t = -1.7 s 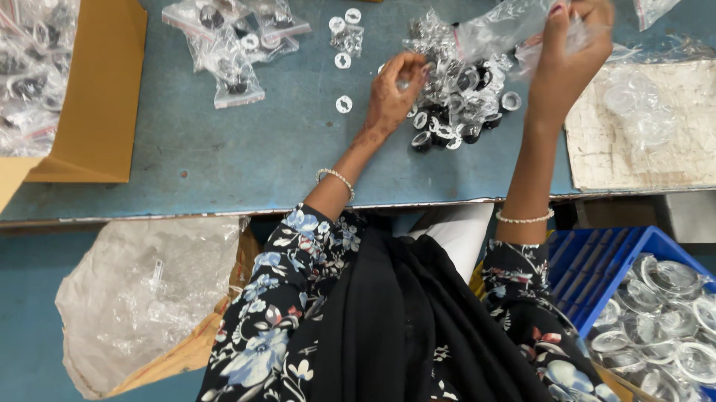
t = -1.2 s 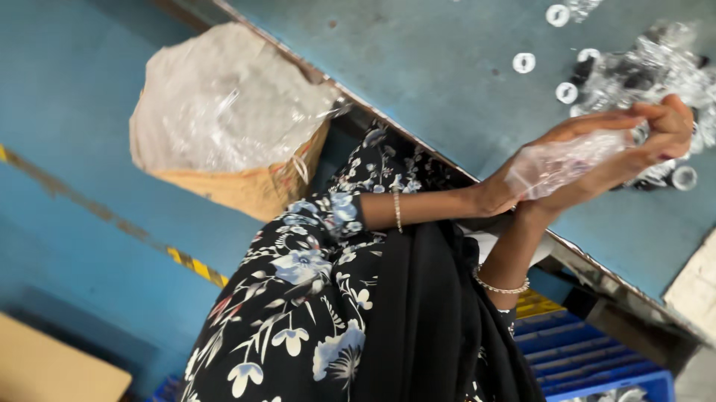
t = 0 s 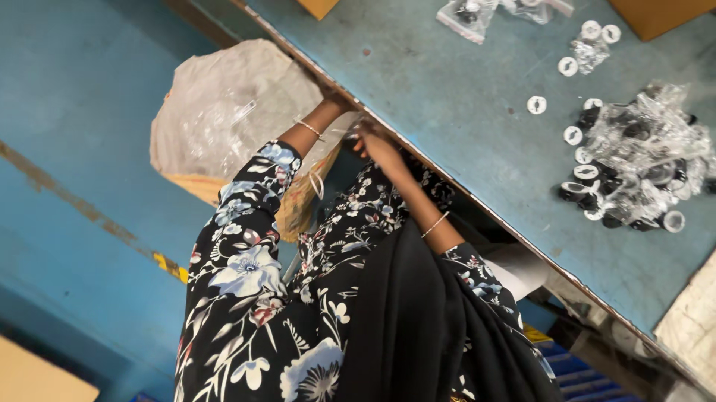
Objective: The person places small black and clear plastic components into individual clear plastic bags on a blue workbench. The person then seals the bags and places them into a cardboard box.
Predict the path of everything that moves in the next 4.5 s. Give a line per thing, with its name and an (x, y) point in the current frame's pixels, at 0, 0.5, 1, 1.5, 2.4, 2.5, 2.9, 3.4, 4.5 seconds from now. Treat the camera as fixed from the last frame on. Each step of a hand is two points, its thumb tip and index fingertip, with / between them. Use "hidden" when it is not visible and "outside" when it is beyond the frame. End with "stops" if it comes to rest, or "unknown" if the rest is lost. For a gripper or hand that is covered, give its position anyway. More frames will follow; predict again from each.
clear zip bag with red seal: (467, 16) (467, 16) (467, 16) outside (479, 131) (481, 131) (481, 149) (599, 137) (667, 95)
left hand: (363, 89)/(373, 80) (365, 91)/(372, 88) (346, 129)/(352, 135) (443, 15)/outside (501, 166)/(496, 164) (504, 166)/(500, 166) (519, 137)/(504, 132) (640, 107)/(622, 112) (559, 32)/(556, 26)
right hand: (358, 122)/(354, 124) (358, 122)/(353, 138) (356, 147)/(354, 154) (390, 213)/(380, 185) (515, 161)/(496, 164) (521, 163)/(499, 166) (515, 180)/(511, 199) (645, 178)/(639, 155) outside

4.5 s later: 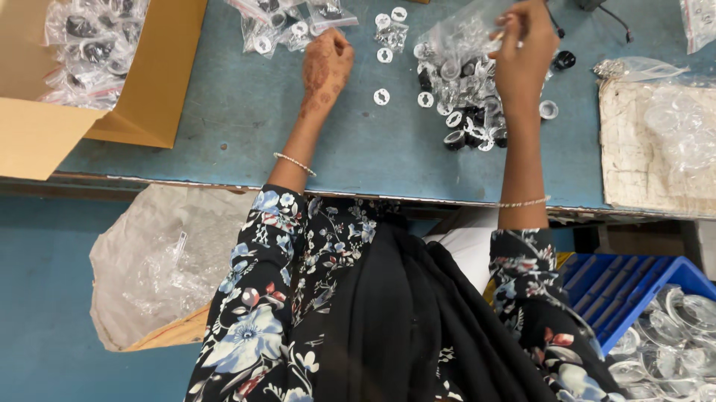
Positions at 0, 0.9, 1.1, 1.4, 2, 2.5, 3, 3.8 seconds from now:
clear zip bag with red seal: (464, 33) (496, 185) (435, 195) (428, 211) (416, 227) (430, 228) (416, 221) (416, 227)
clear zip bag with red seal: (329, 13) (316, 58) (376, 142) (397, 162) (410, 176) (402, 168) (416, 175) (424, 178)
left hand: (347, 45)/(342, 42) (312, 69)/(314, 69) (363, 143)/(366, 142) (396, 177)/(398, 178) (405, 190)/(391, 195) (399, 188)/(383, 186) (398, 170)/(387, 173) (408, 189)/(398, 185)
right hand: (513, 14)/(508, 10) (511, 160)/(517, 155) (447, 177)/(450, 173) (427, 179)/(422, 185) (415, 184)/(408, 198) (421, 180)/(415, 195) (424, 183)/(425, 193) (421, 186)/(423, 195)

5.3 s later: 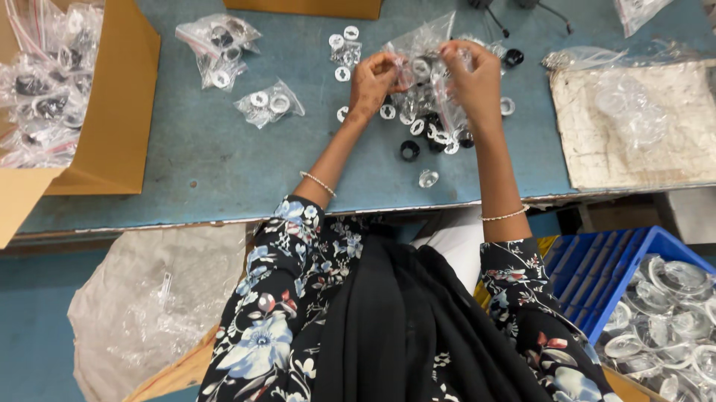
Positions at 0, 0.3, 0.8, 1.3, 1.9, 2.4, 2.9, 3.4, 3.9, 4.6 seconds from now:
clear zip bag with red seal: (450, 100) (450, 72) (478, 64) (517, 178) (525, 183) (513, 187) (496, 195) (517, 206) (427, 224) (454, 230)
clear zip bag with red seal: (423, 47) (425, 35) (463, 23) (527, 141) (530, 147) (511, 159) (513, 174) hidden hidden hidden
clear zip bag with red seal: (270, 104) (270, 104) (270, 104) (270, 104) (270, 104) (270, 104) (288, 113) (311, 116) (385, 188) (407, 213)
small clear plastic cap: (427, 178) (427, 178) (427, 178) (420, 167) (381, 95) hidden hidden hidden hidden hidden
left hand: (399, 65)/(404, 58) (396, 69)/(395, 60) (380, 69)/(385, 48) (432, 194)/(433, 159) (385, 106)/(378, 89) (321, 101)/(302, 74) (312, 125)/(293, 116) (327, 138)/(324, 135) (405, 208)/(405, 208) (401, 220)/(390, 216)
right hand: (448, 51)/(444, 54) (452, 14)/(451, 18) outside (561, 146)/(551, 152) (567, 157)/(557, 160) (542, 156)/(550, 167) (491, 188)/(502, 172) (511, 191)/(518, 190) (405, 225)/(418, 216) (435, 222)/(442, 224)

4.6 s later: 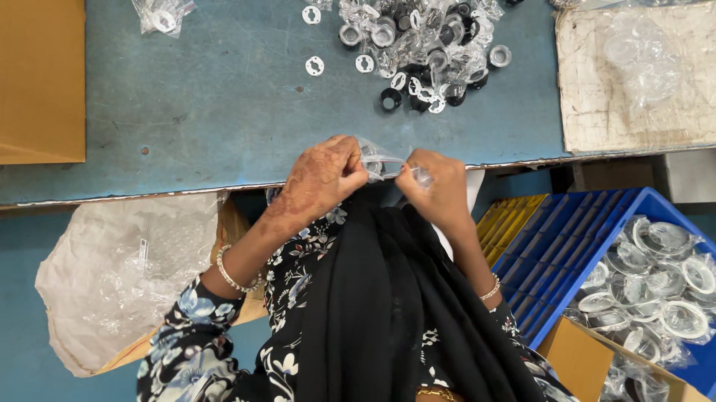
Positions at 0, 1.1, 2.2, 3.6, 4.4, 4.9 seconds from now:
clear zip bag with red seal: (421, 176) outside (556, 87) (392, 182) stops
clear zip bag with red seal: (379, 163) outside hidden hidden hidden hidden
clear zip bag with red seal: outside outside outside (361, 138) (360, 143) (359, 130)
left hand: (364, 168)/(351, 163) outside outside (352, 145)/(354, 141) (368, 168)/(360, 170) (347, 124)/(333, 126)
right hand: (400, 169)/(407, 171) outside (568, 62)/(581, 67) (373, 148)/(368, 160) (379, 155)/(374, 168) (385, 147)/(375, 157)

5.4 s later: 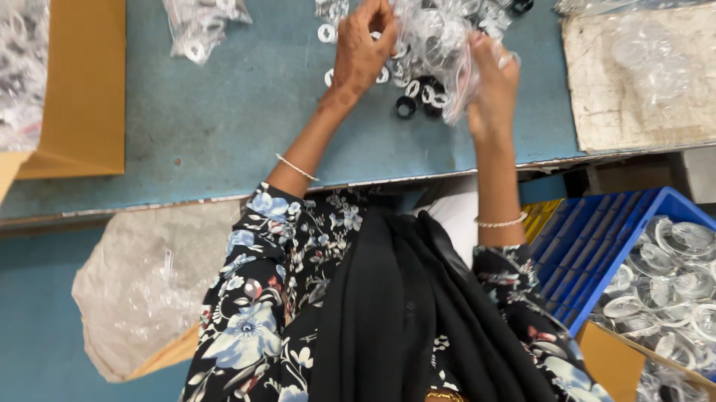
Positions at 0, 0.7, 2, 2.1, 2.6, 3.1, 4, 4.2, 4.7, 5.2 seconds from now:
clear zip bag with red seal: (460, 89) (467, 78) (471, 13) (468, 13) (450, 40) (454, 37) (535, 122) (531, 130) (484, 154) (392, 191)
clear zip bag with red seal: (431, 33) (435, 30) outside outside (424, 21) (424, 17) hidden hidden hidden hidden
clear zip bag with red seal: (195, 39) (195, 39) (195, 39) (195, 39) (195, 39) (195, 39) (204, 36) (234, 68) (264, 49) (355, 119)
clear zip bag of parts: hidden (221, 15) (221, 15) (221, 15) (221, 15) (221, 15) (221, 15) (244, 33) (245, 45) (246, 68)
left hand: (397, 23)/(389, 29) (399, 22)/(407, 28) (389, 49)/(386, 35) (389, 50)/(386, 37) (395, 34)/(403, 27) (397, 35)/(399, 31) (229, 42)/(212, 33) (244, 46)/(232, 42) (265, 22)/(259, 29) (344, 106)/(341, 108)
right hand: (479, 42)/(466, 39) (481, 45)/(471, 37) outside outside (442, 11)/(442, 13) (460, 3)/(455, 11) (567, 96)/(559, 106) (555, 107)/(551, 112) (497, 124)/(504, 116) (387, 144)/(380, 146)

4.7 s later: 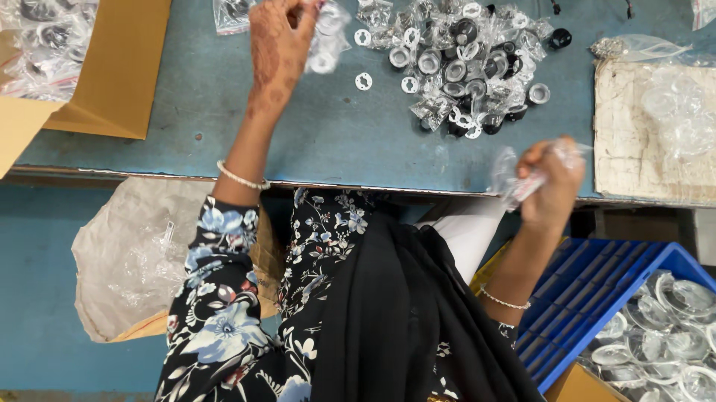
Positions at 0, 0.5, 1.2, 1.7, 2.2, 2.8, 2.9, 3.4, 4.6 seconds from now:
clear zip bag with red seal: (520, 179) (421, 202) (445, 197) (414, 211) (421, 211) (417, 214) (416, 213) (422, 204) (474, 62)
clear zip bag with red seal: (324, 42) (406, 135) (399, 157) (398, 169) (404, 175) (403, 177) (402, 176) (397, 155) (444, 6)
clear zip bag of parts: (302, 32) (311, 68) stops
left hand: (319, 4)/(312, 10) (389, 108)/(383, 108) (368, 150)/(376, 152) (398, 171)/(393, 171) (401, 172)/(404, 173) (397, 173)/(399, 175) (397, 173)/(398, 175) (380, 152)/(369, 156) (406, 22)/(415, 4)
right hand: (541, 150)/(550, 143) (425, 154)/(415, 154) (432, 166)/(435, 165) (403, 172)/(402, 178) (415, 167)/(409, 175) (413, 172)/(403, 177) (413, 173)/(403, 178) (420, 169)/(419, 180) (473, 14)/(475, 17)

